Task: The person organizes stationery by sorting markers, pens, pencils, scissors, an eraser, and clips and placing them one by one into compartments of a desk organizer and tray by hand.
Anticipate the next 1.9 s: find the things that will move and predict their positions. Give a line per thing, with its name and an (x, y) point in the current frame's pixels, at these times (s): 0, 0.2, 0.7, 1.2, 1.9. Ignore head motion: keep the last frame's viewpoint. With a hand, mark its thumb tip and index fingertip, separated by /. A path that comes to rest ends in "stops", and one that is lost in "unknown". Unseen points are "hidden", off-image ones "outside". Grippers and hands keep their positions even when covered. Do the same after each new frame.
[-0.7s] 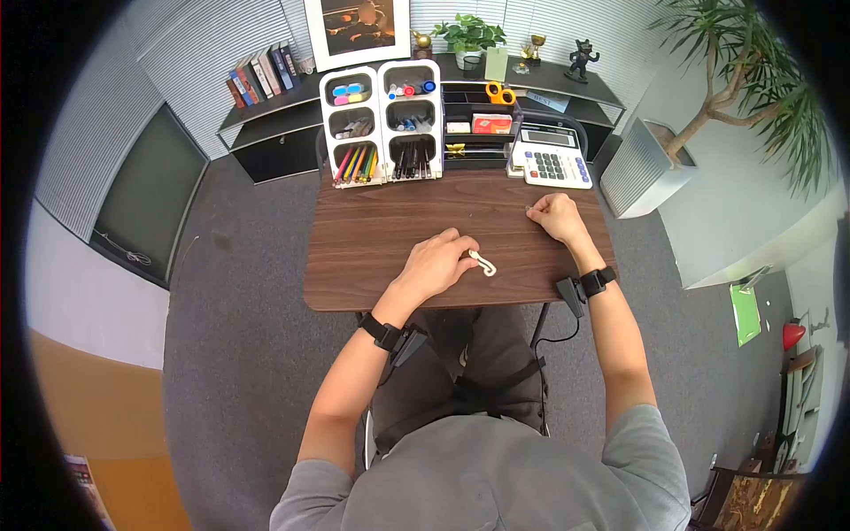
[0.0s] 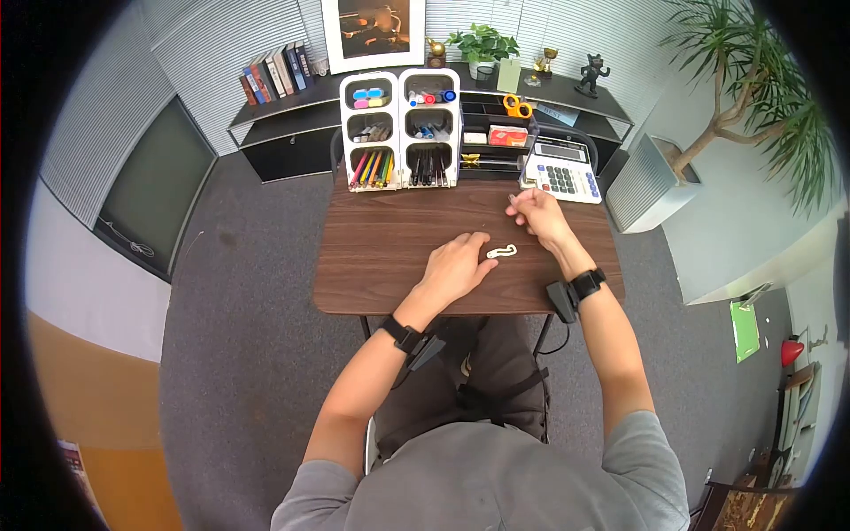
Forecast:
white hook-shaped plastic clip: (502, 251) (502, 251) (500, 254) (495, 238) (508, 171)
small metal clip: (513, 199) (500, 179) (477, 163) hidden hidden
left hand: (492, 259)/(483, 248) (497, 255)/(491, 248) (493, 258)/(486, 253) (483, 246)/(480, 240) (492, 174)/(492, 177)
right hand: (512, 198)/(514, 202) (499, 176)/(499, 176) (496, 164)/(489, 159) (526, 186)/(518, 185) (554, 235)/(558, 229)

